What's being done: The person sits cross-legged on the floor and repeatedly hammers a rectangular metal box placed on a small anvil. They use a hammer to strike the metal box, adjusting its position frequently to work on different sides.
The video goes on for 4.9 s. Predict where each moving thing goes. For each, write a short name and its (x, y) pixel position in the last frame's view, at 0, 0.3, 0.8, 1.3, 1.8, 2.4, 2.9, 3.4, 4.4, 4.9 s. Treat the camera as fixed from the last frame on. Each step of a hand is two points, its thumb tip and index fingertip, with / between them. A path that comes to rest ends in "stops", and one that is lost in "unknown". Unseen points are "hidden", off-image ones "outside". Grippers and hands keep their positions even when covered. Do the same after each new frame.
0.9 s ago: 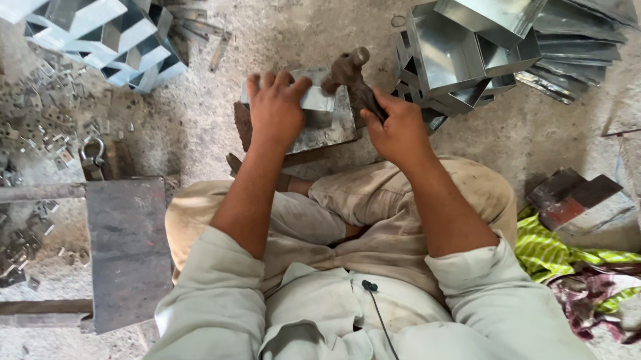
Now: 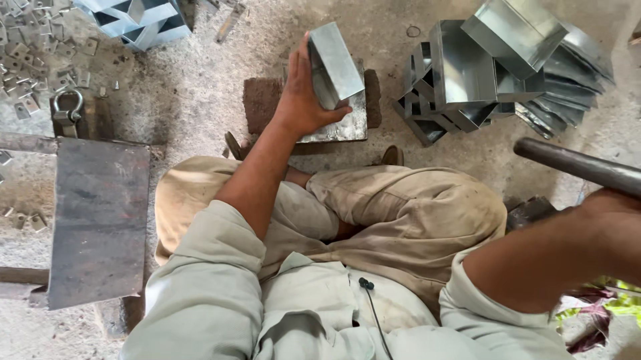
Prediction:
rectangular sheet metal box: (332, 68) (331, 63) (331, 65) (319, 69) (318, 88) (309, 95) (302, 88) (318, 93) (357, 93) (361, 93)
ball-peen hammer: (404, 94) (411, 97) (433, 85) (424, 94) (360, 95) (421, 81) (423, 76) (414, 89) (363, 59) (371, 59)
left hand: (348, 112)/(302, 34) (346, 109)/(299, 34) (346, 111)/(299, 36) (322, 112)/(302, 32) (321, 124)/(314, 47) (309, 121)/(307, 60) (292, 84)/(300, 67) (318, 88)/(325, 81) (334, 88)/(330, 75) (335, 89)/(330, 71)

